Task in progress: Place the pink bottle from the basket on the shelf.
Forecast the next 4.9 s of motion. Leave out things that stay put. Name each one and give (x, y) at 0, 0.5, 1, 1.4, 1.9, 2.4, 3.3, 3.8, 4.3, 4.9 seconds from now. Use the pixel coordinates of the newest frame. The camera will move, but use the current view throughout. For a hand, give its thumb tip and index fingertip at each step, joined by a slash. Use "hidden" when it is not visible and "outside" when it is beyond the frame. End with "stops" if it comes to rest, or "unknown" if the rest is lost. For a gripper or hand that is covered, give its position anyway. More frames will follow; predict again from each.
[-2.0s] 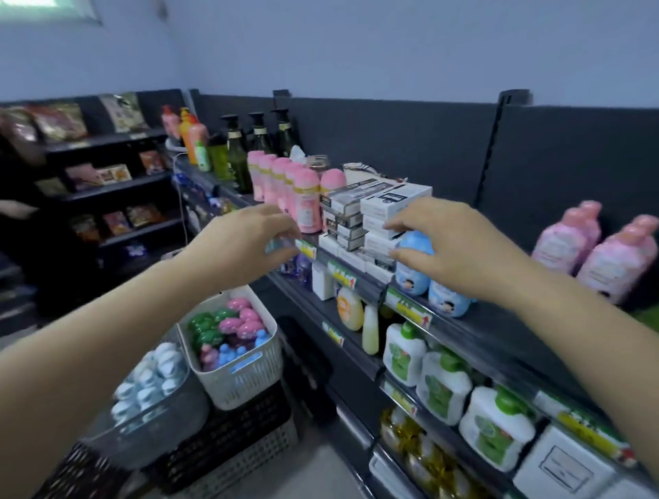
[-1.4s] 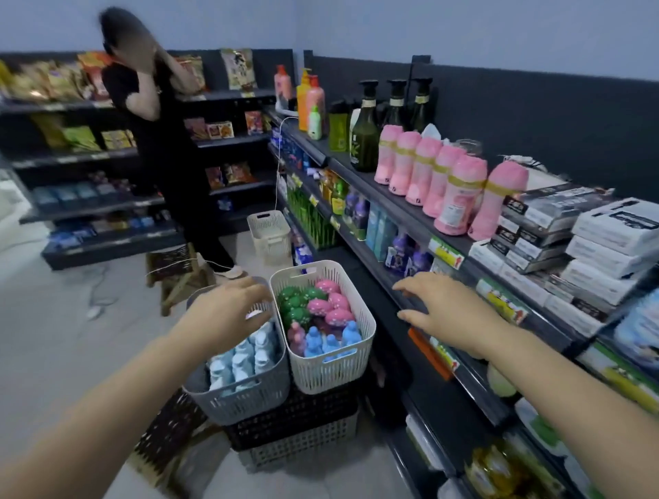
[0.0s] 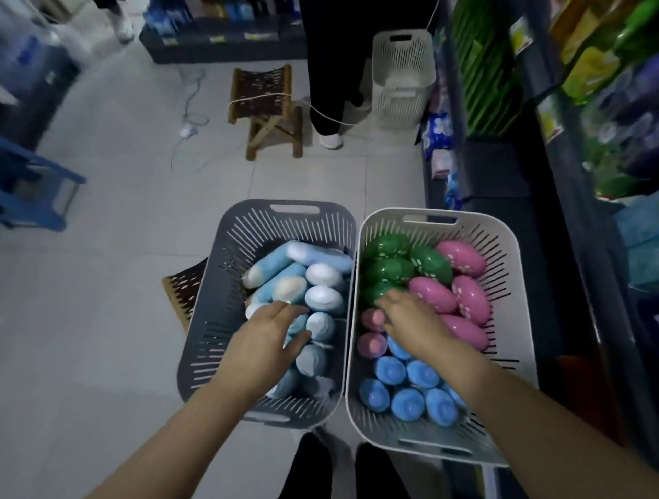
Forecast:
pink baby lotion bottle: (374, 319) (374, 319) (381, 267) (288, 270) (293, 282) (368, 199) hidden hidden hidden hidden
pink baby lotion bottle: (372, 345) (372, 345) (372, 345) (370, 342) (379, 328) (459, 276) hidden hidden hidden hidden
left hand: (312, 331)/(306, 314) (324, 320)/(323, 301) (391, 303)/(381, 248) (304, 297)/(283, 261) (307, 304)/(285, 272) (401, 225)/(374, 147) unknown
right hand: (386, 320)/(380, 312) (383, 326)/(379, 323) (399, 246)/(398, 206) (375, 345)/(375, 337) (381, 318)/(394, 325) (492, 257)/(495, 251) unknown

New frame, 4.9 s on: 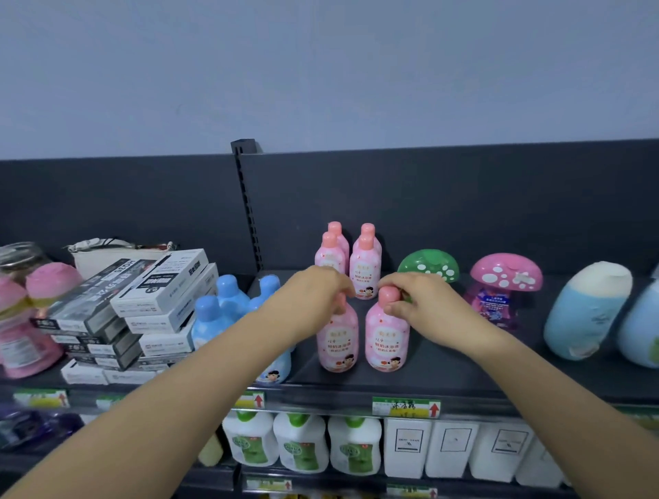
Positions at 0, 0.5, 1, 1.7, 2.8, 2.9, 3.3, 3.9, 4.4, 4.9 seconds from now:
pink baby lotion bottle: (338, 336) (320, 341) (318, 340) (318, 340) (318, 340) (318, 340) (318, 340) (318, 340) (318, 340) hidden
pink baby lotion bottle: (386, 332) (367, 336) (367, 338) (367, 338) (367, 338) (367, 338) (367, 338) (367, 338) (367, 338) hidden
pink baby lotion bottle: (329, 257) (329, 257) (329, 257) (330, 265) (322, 296) (322, 296) (322, 296) (322, 296) (322, 296) hidden
pink baby lotion bottle: (364, 269) (364, 269) (364, 269) (365, 268) (363, 295) (363, 295) (363, 295) (363, 295) (363, 295) hidden
pink baby lotion bottle: (337, 238) (337, 238) (337, 238) (337, 238) (333, 248) (334, 251) (334, 259) (324, 271) (317, 266) hidden
pink baby lotion bottle: (369, 238) (369, 238) (369, 238) (369, 238) (364, 251) (365, 253) (367, 256) (363, 267) (353, 266) hidden
left hand: (338, 301)/(352, 291) (324, 309)/(339, 298) (330, 278)/(329, 263) (333, 239)/(335, 238) (339, 226)/(336, 218) (339, 223)/(338, 208) (337, 234)/(341, 234) (329, 264)/(340, 256) (284, 231)/(289, 222) outside
right hand: (386, 304)/(374, 290) (365, 308)/(354, 293) (361, 276)/(358, 253) (365, 240)/(357, 236) (363, 230)/(360, 218) (365, 230)/(363, 220) (371, 236)/(367, 237) (364, 257)/(358, 257) (317, 220)/(309, 206) outside

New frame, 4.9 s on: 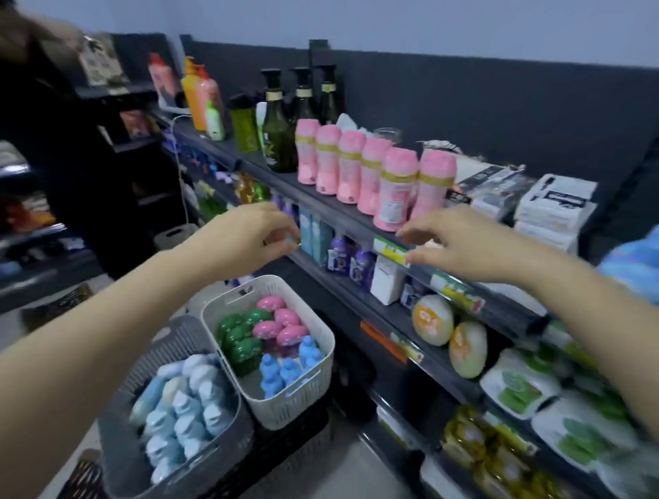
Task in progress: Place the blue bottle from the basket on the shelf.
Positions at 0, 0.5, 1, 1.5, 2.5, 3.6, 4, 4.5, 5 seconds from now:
blue baby lotion bottle: hidden (283, 368) (283, 368) (281, 365) (209, 321) (224, 269) (312, 233) (555, 210) outside
blue baby lotion bottle: hidden (264, 366) (264, 366) (264, 366) (262, 362) (266, 285) (356, 288) (639, 313) outside
left hand: (292, 245)/(296, 237) (140, 347)/(144, 335) (217, 331)/(217, 323) (228, 339)/(228, 332) (222, 322)/(210, 316) (227, 254)/(226, 256) (315, 221)/(320, 214) (590, 183)/(582, 161) outside
right hand: (403, 255)/(395, 238) (246, 310)/(240, 300) (267, 324)/(265, 318) (280, 369)/(276, 363) (255, 359)/(259, 349) (269, 265)/(272, 259) (374, 265)/(375, 255) outside outside

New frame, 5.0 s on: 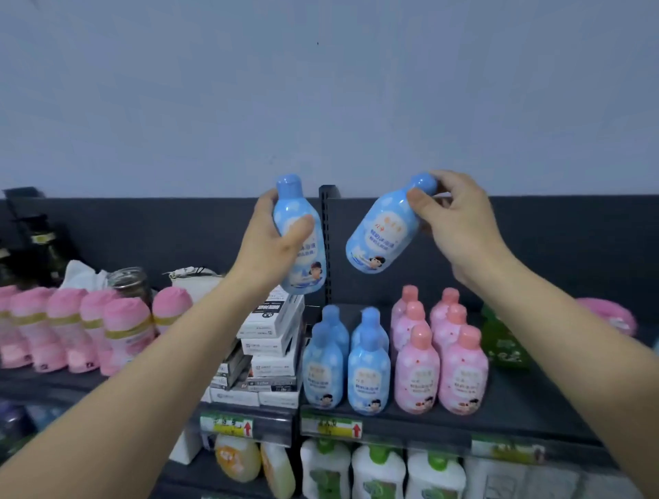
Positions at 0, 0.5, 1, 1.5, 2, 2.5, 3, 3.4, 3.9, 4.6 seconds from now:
blue baby lotion bottle: (299, 238) (323, 255) (334, 285) (338, 307) (334, 311) stops
blue baby lotion bottle: (387, 226) (366, 283) (368, 309) stops
left hand: (305, 211)/(291, 192) (329, 220)/(326, 226) (340, 262)/(334, 265) (344, 290)/(344, 287) (342, 291)/(341, 296) (341, 296)/(340, 301) (314, 268)/(316, 269) (125, 302)/(128, 293) outside outside
right hand: (406, 187)/(411, 180) (361, 257)/(362, 254) (367, 292)/(365, 287) (371, 281)/(365, 279) (366, 295)/(365, 297) (364, 296)/(355, 291) (363, 275)/(350, 272) (293, 257)/(277, 251) outside outside

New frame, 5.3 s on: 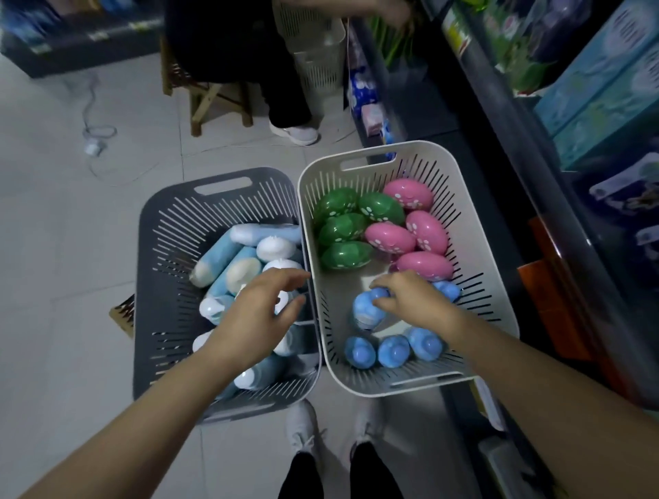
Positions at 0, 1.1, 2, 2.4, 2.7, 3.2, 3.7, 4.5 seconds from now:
blue baby lotion bottle: (370, 309) (258, 294) (324, 216) hidden hidden hidden hidden hidden
blue baby lotion bottle: (359, 352) (356, 339) (538, 351) hidden hidden hidden hidden hidden
left hand: (301, 294)/(311, 274) (280, 304)/(261, 285) (350, 165)/(344, 172) unknown
right hand: (378, 299)/(372, 294) (358, 333)/(364, 332) (654, 300)/outside unknown

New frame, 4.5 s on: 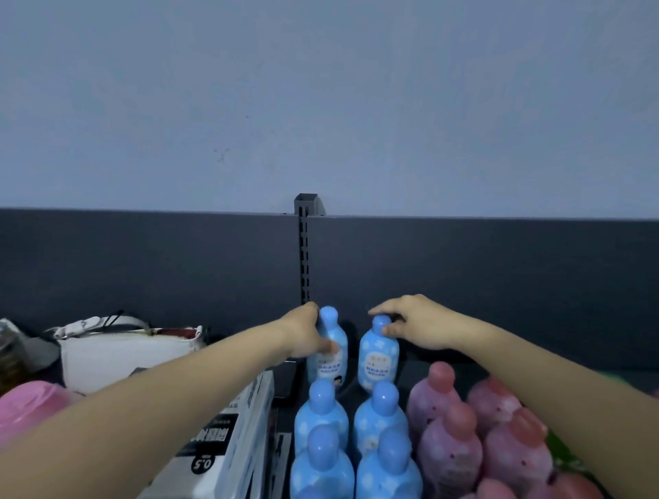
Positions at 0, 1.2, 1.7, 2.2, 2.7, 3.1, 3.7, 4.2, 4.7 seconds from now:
blue baby lotion bottle: (327, 350) (327, 380) (330, 390) hidden hidden hidden hidden hidden hidden
blue baby lotion bottle: (378, 356) (378, 379) (385, 393) hidden hidden hidden hidden hidden hidden
left hand: (338, 345)/(322, 323) (343, 348)/(330, 358) (291, 325)/(286, 324) outside unknown
right hand: (380, 327)/(365, 309) (376, 364)/(361, 353) (347, 315)/(326, 293) unknown

